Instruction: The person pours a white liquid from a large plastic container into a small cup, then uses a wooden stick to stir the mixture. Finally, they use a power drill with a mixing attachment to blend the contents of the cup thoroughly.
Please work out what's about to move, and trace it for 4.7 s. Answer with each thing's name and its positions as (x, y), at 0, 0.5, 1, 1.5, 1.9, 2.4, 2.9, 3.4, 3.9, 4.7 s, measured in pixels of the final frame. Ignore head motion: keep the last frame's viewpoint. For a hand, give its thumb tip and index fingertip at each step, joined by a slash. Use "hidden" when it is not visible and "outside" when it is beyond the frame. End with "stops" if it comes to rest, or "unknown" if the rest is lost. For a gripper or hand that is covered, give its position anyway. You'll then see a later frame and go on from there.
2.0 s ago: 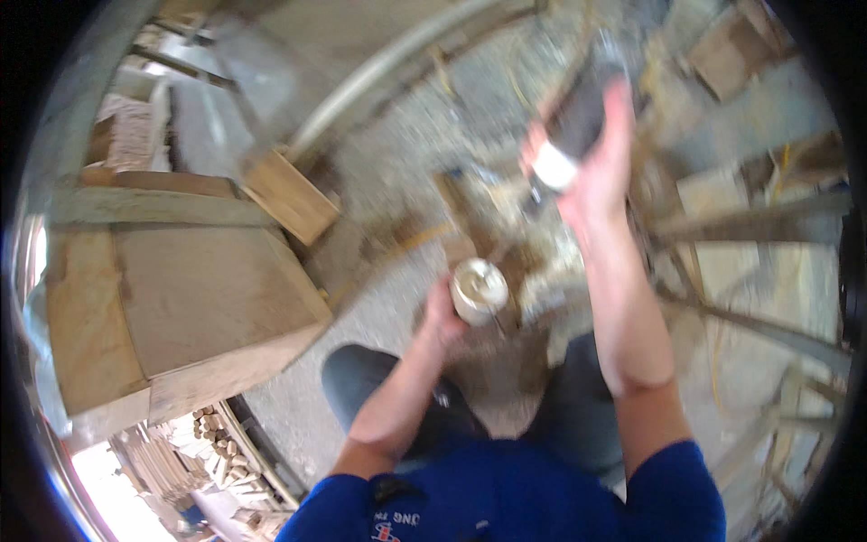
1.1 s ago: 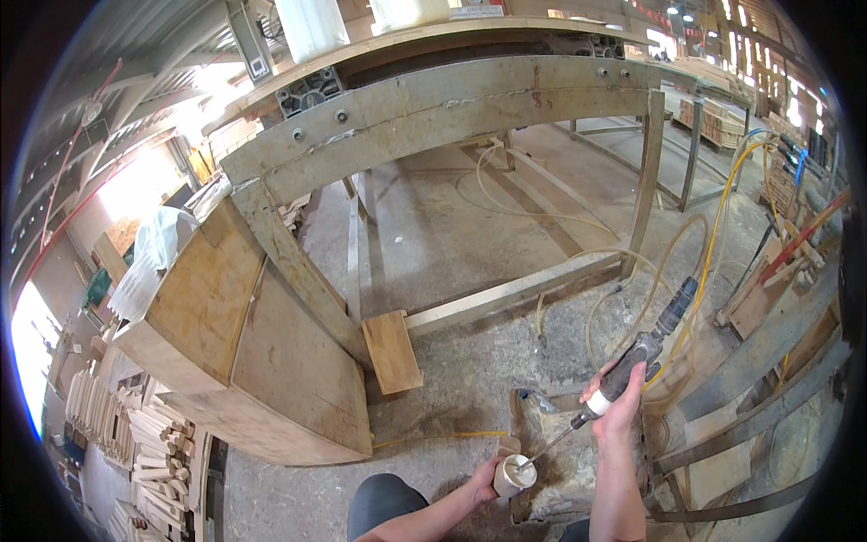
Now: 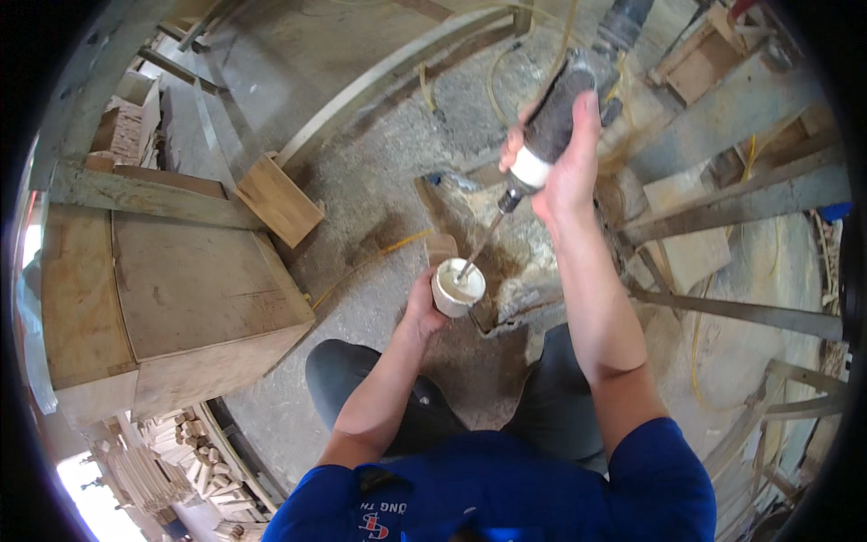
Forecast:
small white cup: (458, 287) (444, 285) (443, 286) (445, 286) (450, 287) (450, 286) (448, 288) (465, 281) (470, 271) (477, 273)
dark power drill with mixing rod: (553, 125) (540, 120) (541, 119) (538, 121) (549, 127) (551, 129) (553, 130) (576, 138) (588, 133) (589, 133)
left hand: (438, 267)/(463, 263) (429, 267)/(453, 262) (426, 269)/(450, 264) (427, 268)/(451, 261) (431, 267)/(455, 262) (430, 266)/(453, 261) (429, 268)/(452, 263) (434, 262)/(456, 257) (446, 252)/(461, 247) (457, 254)/(472, 250)
right hand: (587, 95)/(528, 117) (573, 92)/(509, 117) (568, 87)/(506, 121) (573, 92)/(509, 119) (589, 91)/(518, 116) (596, 95)/(521, 117) (599, 99)/(522, 119) (613, 108)/(550, 114) (623, 114)/(567, 113) (621, 109)/(570, 112)

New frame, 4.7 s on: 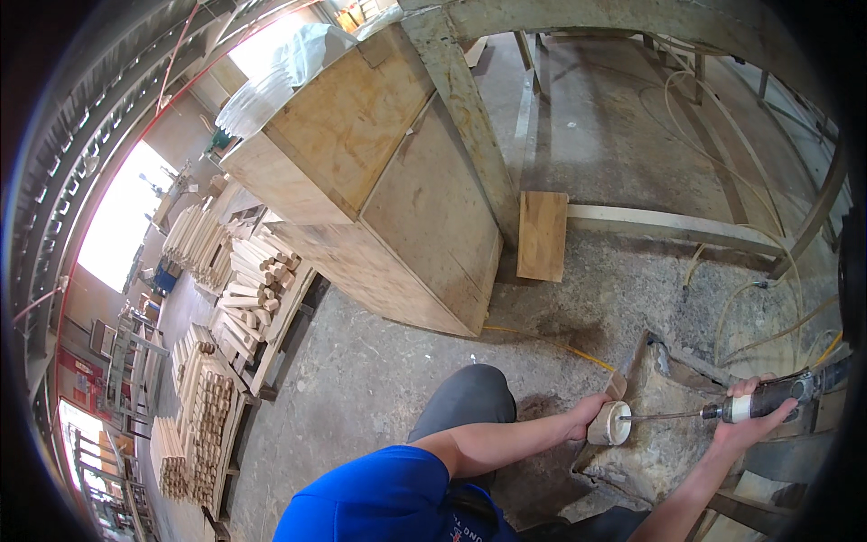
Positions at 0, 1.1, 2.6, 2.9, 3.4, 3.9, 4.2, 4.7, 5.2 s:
small white cup: (611, 423) (604, 423) (595, 402) (593, 419) (596, 422) (596, 427) (597, 433) (599, 430) (603, 419)
dark power drill with mixing rod: (765, 398) (770, 398) (768, 404) (764, 407) (766, 413) (761, 416) (765, 414) stops
left hand: (614, 398)/(624, 405) (605, 398)/(619, 409) (597, 375)/(611, 383) (601, 394)/(612, 407) (602, 398)/(617, 416) (603, 403)/(618, 419) (607, 407)/(617, 423) (604, 403)/(619, 418) (605, 389)/(618, 400)
right hand: (791, 397)/(768, 376) (796, 404)/(768, 378) (803, 428)/(772, 383) (805, 420)/(768, 384) (814, 430)/(775, 388) unknown

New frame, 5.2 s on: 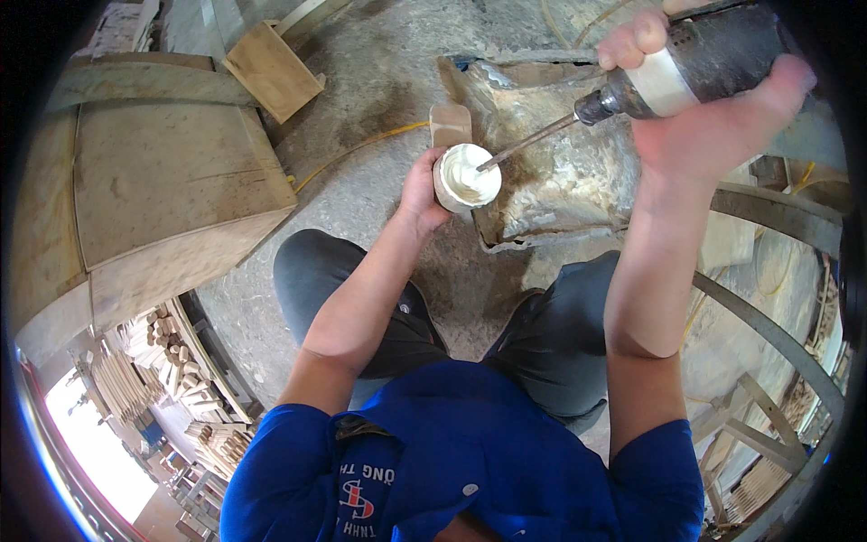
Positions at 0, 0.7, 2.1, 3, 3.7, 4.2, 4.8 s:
small white cup: (466, 178) (470, 166) (465, 160) (464, 160) (462, 161) (463, 163) (453, 149)
dark power drill with mixing rod: (707, 61) (736, 75) (698, 51) (691, 50) (685, 49) (692, 53) (727, 73)
left hand: (440, 148)/(468, 147) (445, 136)/(458, 135) (444, 132)/(450, 125) (443, 133)/(449, 125) (444, 135)/(449, 125) (444, 135)/(450, 127) (429, 125)/(437, 117)

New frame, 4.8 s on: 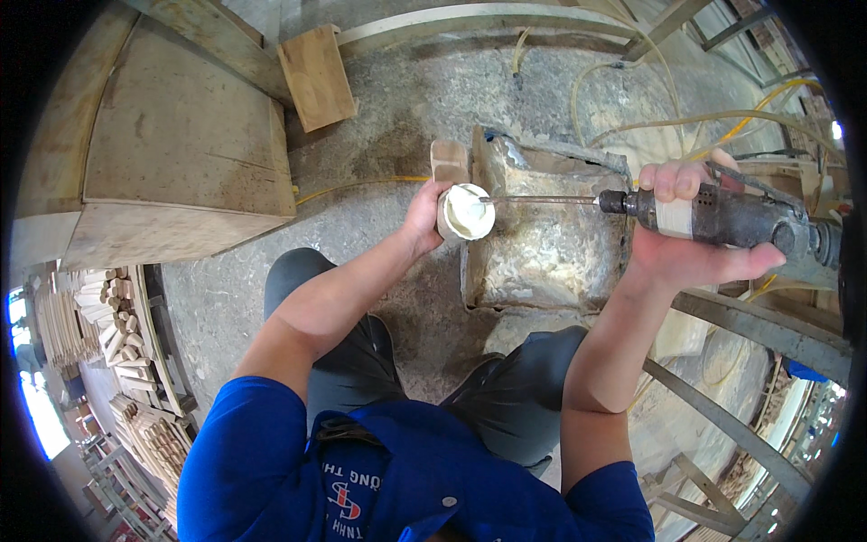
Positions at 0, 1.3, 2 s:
small white cup: (465, 213) (439, 160) (447, 173)
left hand: (451, 184)/(458, 179) (402, 135)/(415, 122) (418, 145)/(424, 130)
right hand: (778, 276)/(719, 150) (772, 275)/(737, 181) (771, 254)/(729, 166)

